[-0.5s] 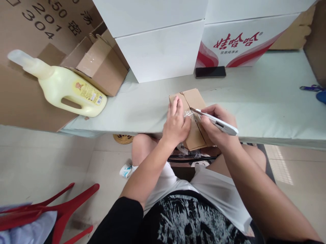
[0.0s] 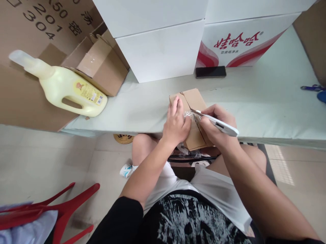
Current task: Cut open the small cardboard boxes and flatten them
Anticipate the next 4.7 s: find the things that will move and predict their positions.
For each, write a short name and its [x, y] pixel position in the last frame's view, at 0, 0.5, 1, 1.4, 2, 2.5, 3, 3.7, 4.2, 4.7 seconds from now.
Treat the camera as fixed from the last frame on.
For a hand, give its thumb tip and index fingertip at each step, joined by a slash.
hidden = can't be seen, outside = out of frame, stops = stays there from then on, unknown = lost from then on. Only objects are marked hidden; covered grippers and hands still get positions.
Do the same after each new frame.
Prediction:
white utility knife: [216, 122] [222, 127] [225, 128] [236, 132] [231, 127] [264, 118] [226, 118] [230, 119] stops
small taped cardboard box: [193, 119] [192, 119] [192, 119] [194, 119] [194, 120] [196, 118] [196, 119] [199, 119] [192, 120] [185, 123]
left hand: [187, 116]/[182, 98] [187, 115]/[183, 98] [187, 115]/[182, 98] [187, 116]/[183, 98] [191, 117]/[183, 98] [192, 114]/[183, 97] [190, 115]/[184, 97] [190, 116]/[182, 98] [181, 120]/[171, 104] [157, 124]/[159, 127]
right hand: [203, 120]/[202, 119] [205, 123]/[207, 124] [208, 124]/[210, 127] [218, 124]/[219, 124] [214, 120]/[216, 119] [260, 102]/[255, 103] [226, 120]/[220, 116] [218, 135]/[212, 124] [213, 143]/[211, 128] [225, 147]/[216, 130]

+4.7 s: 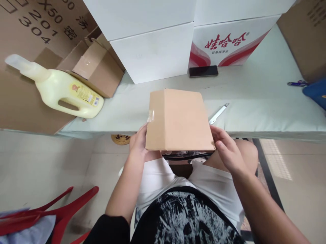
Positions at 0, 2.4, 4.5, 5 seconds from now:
small taped cardboard box: [179, 121] [206, 170] [274, 106] [301, 59]
right hand: [216, 140]/[209, 126] [229, 139]/[228, 135] [248, 137]/[258, 132] [294, 89]/[324, 81]

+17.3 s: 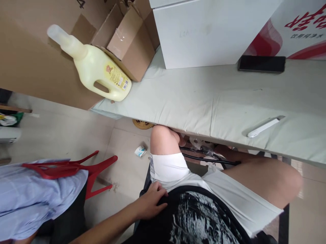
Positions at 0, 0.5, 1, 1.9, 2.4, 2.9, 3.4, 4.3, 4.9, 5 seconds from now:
oblong brown cardboard box: [128, 44] [128, 44] [128, 44] [133, 48] [141, 58] [201, 109] [245, 118] [220, 110] stops
left hand: [166, 204]/[167, 199] [155, 228]/[146, 239] [187, 167]/[184, 174] [129, 57]/[119, 44] [136, 51]/[133, 44] [168, 125]/[169, 124] [196, 124]/[204, 125] [198, 105]/[195, 96] [200, 114]/[196, 98] [206, 122]/[197, 98]

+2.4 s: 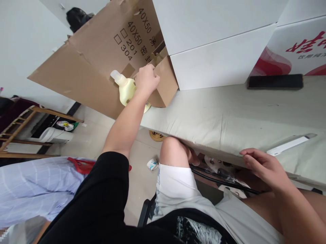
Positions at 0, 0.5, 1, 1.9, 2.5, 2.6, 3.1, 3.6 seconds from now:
oblong brown cardboard box: [160, 83] [201, 118] [244, 127] [224, 122] [223, 123] [224, 122] [228, 124] [229, 115]
left hand: [158, 79]/[156, 75] [174, 131]/[175, 130] [199, 132]/[206, 132] [202, 116]/[201, 109] [206, 125]/[203, 111] [213, 133]/[204, 111] [211, 136]/[215, 110] [198, 121]/[215, 128]

